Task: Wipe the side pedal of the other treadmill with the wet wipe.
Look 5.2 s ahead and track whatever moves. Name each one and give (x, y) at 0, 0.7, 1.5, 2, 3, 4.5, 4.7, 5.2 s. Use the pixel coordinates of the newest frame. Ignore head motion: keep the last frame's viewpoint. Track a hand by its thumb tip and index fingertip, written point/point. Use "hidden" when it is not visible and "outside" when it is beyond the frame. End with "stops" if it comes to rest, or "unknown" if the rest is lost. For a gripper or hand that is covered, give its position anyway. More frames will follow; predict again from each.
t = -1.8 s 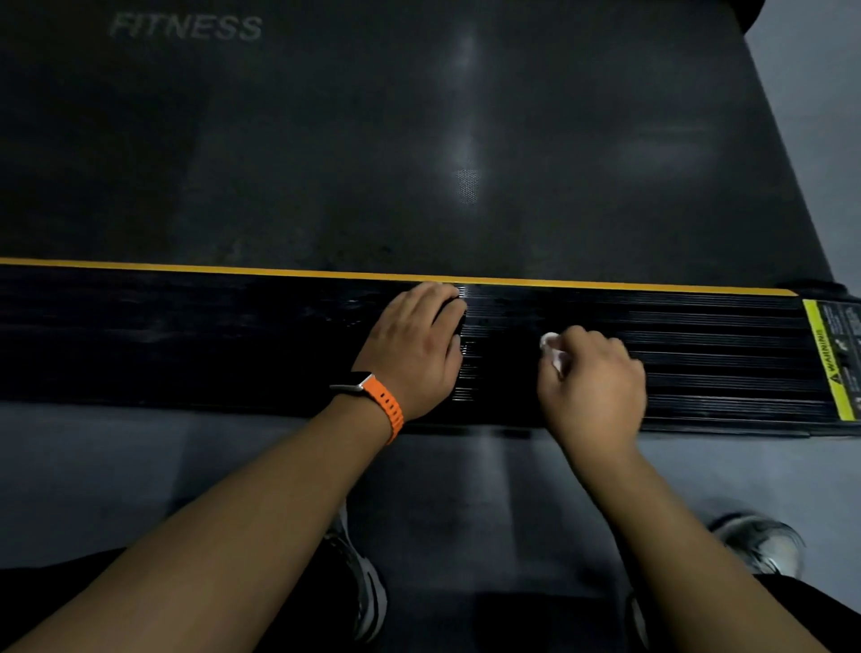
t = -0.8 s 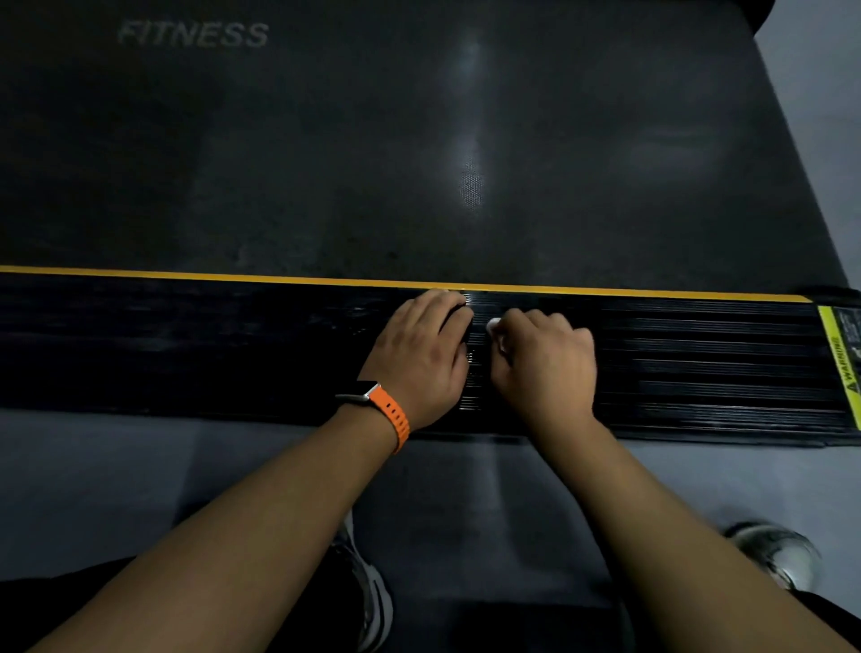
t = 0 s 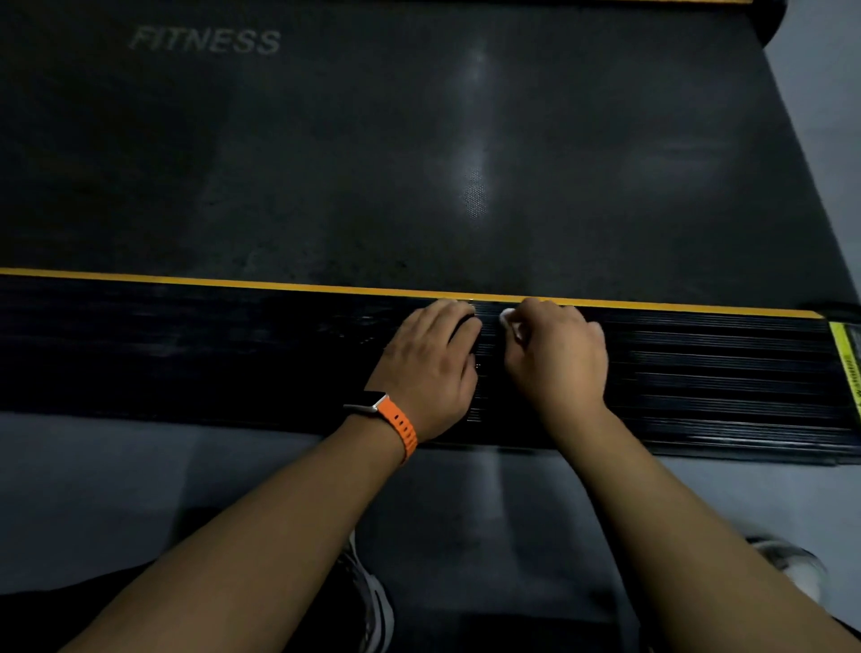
white wet wipe: (510, 320) (496, 305) (450, 297) (450, 318) (512, 346) (513, 387) (439, 387) (459, 405)
left hand: (466, 353)/(469, 322) (465, 356)/(468, 322) (405, 346)/(410, 316) stops
right hand: (525, 325)/(531, 332) (500, 316)/(508, 318) (454, 312)/(462, 310) (471, 340)/(472, 335) (509, 355)/(512, 356) (518, 397)/(527, 400) (442, 405)/(444, 397) (478, 419)/(483, 415)

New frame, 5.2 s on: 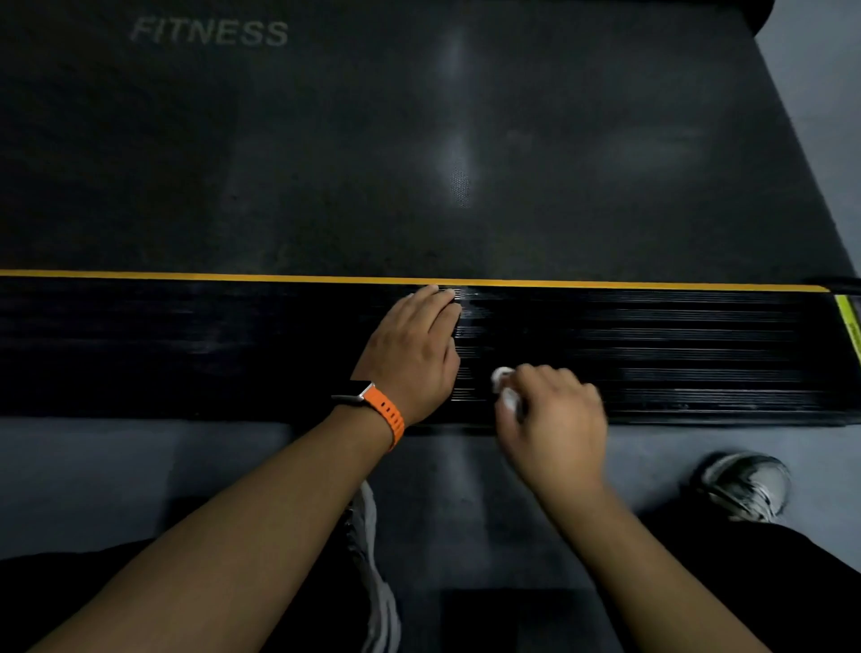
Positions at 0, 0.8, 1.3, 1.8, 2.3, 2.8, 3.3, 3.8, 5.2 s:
white wet wipe: (504, 386) (447, 387) (422, 392) (420, 385) (468, 374) (501, 366) (458, 350) (452, 340) (423, 312)
left hand: (447, 338)/(447, 305) (391, 330)/(386, 301) (372, 331)/(370, 299) stops
right hand: (525, 399)/(528, 395) (455, 407)/(456, 400) (433, 394)/(438, 397) (436, 389)/(444, 391) (475, 368)/(477, 377) (505, 364)/(504, 368) (469, 340)/(474, 349) (458, 329)/(463, 334) (440, 312)/(448, 319)

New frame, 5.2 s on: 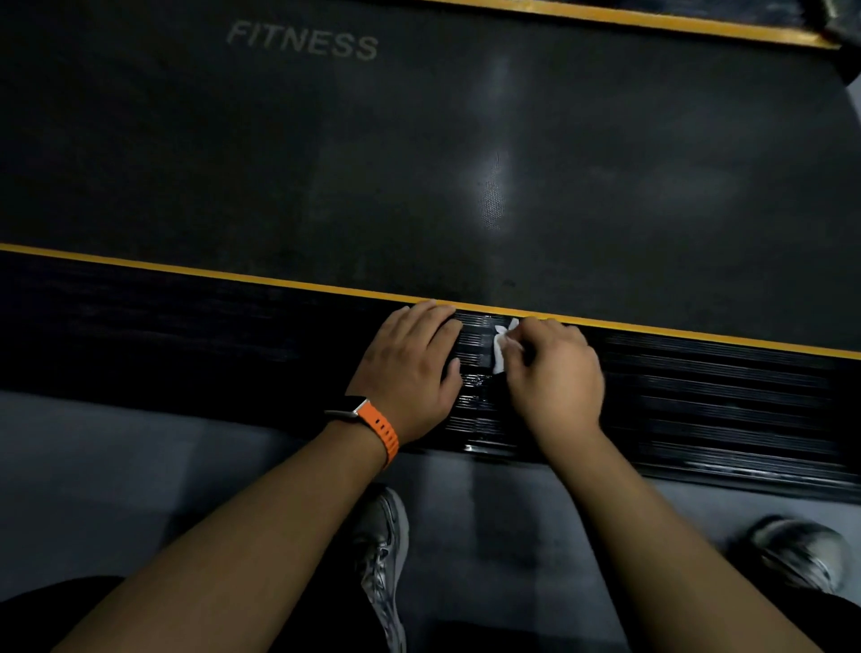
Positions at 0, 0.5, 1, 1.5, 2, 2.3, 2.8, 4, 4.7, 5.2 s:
white wet wipe: (502, 343) (545, 345) (571, 330) (562, 330) (500, 324) (531, 330) (484, 337) (478, 363) (510, 380) (461, 393)
left hand: (451, 358)/(450, 322) (451, 358)/(450, 322) (451, 358)/(449, 322) (452, 357)/(448, 322) (446, 358)/(442, 322) (431, 365)/(435, 321) stops
right hand: (520, 346)/(527, 354) (552, 346)/(561, 356) (578, 326)/(587, 342) (578, 322)/(589, 340) (502, 320)/(512, 334) (546, 333)/(558, 341) (488, 343)/(495, 347) (488, 366)/(494, 375) (525, 380)/(532, 390) (476, 396)/(482, 404)

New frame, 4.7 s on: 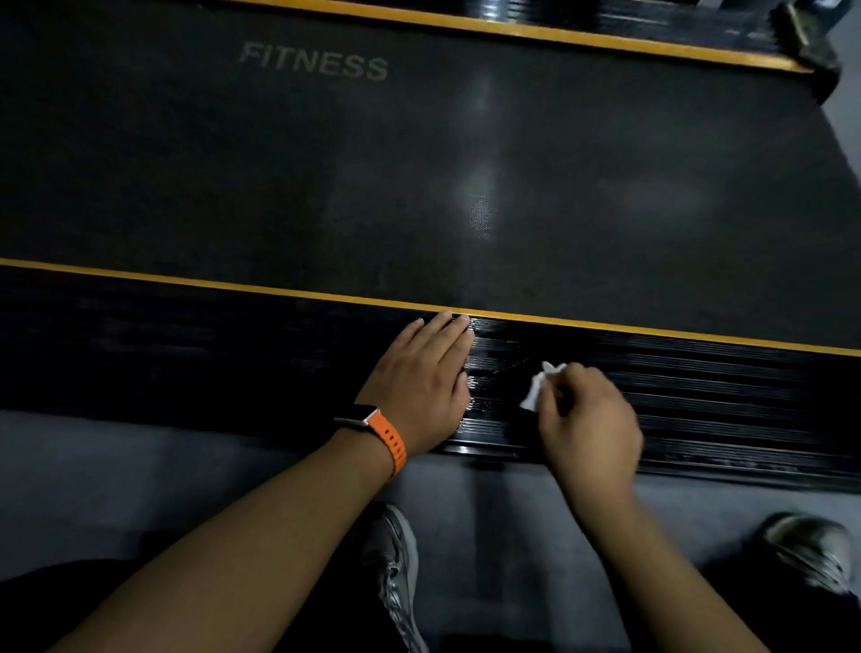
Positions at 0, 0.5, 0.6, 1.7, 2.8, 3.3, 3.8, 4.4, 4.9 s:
white wet wipe: (538, 385) (492, 399) (504, 405) (462, 430) (492, 408) (480, 397) (439, 380) (504, 366) (507, 355)
left hand: (460, 371)/(461, 330) (460, 372)/(461, 331) (461, 371)/(462, 330) (422, 367)/(421, 330) (395, 363)/(395, 319) stops
right hand: (553, 384)/(561, 394) (507, 402)/(514, 409) (520, 407)/(527, 416) (476, 431)/(482, 443) (507, 407)/(517, 425) (477, 393)/(486, 405) (446, 380)/(456, 390) (517, 363)/(528, 379) (505, 346)/(513, 358)

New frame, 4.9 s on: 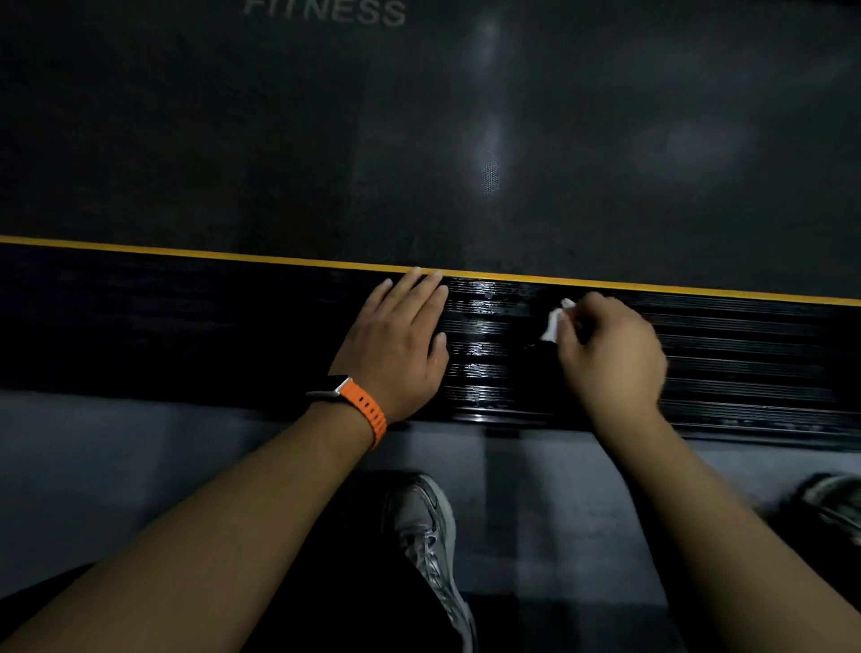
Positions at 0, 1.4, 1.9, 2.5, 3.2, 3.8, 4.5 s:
white wet wipe: (556, 322) (507, 294) (461, 295) (511, 299) (458, 305) (495, 318) (479, 330)
left hand: (439, 332)/(435, 286) (439, 333)/(435, 287) (438, 334)/(435, 288) (421, 340)/(418, 289) stops
right hand: (554, 312)/(563, 324) (508, 287)/(520, 298) (469, 290)/(483, 300) (523, 299)/(533, 305) (475, 301)/(483, 309) (493, 315)/(501, 322) (488, 335)/(497, 339)

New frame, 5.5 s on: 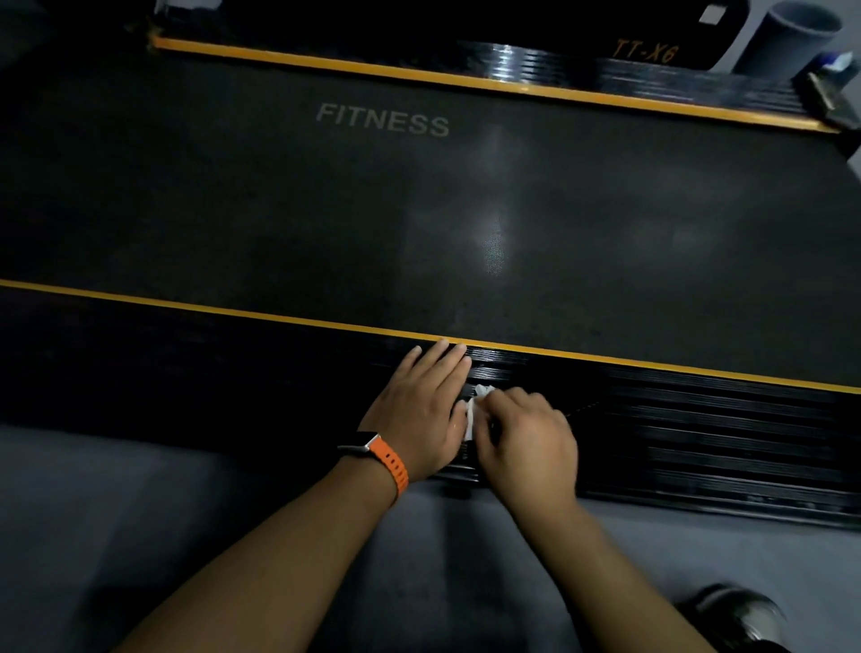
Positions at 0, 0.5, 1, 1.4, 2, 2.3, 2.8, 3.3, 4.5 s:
white wet wipe: (475, 408) (528, 427) (499, 438) (473, 452) (439, 451) (386, 442) (392, 425) (433, 422) (413, 397)
left hand: (461, 402)/(462, 359) (437, 401)/(436, 357) (406, 400)/(403, 350) (406, 400)/(406, 349) (401, 396)/(400, 352) (382, 388)/(374, 339) stops
right hand: (484, 415)/(488, 419) (537, 437)/(544, 439) (509, 445)/(514, 451) (482, 457)/(488, 468) (451, 455)/(460, 466) (399, 446)/(407, 457) (400, 430)/(406, 438) (455, 427)/(461, 436) (434, 399)/(440, 403)

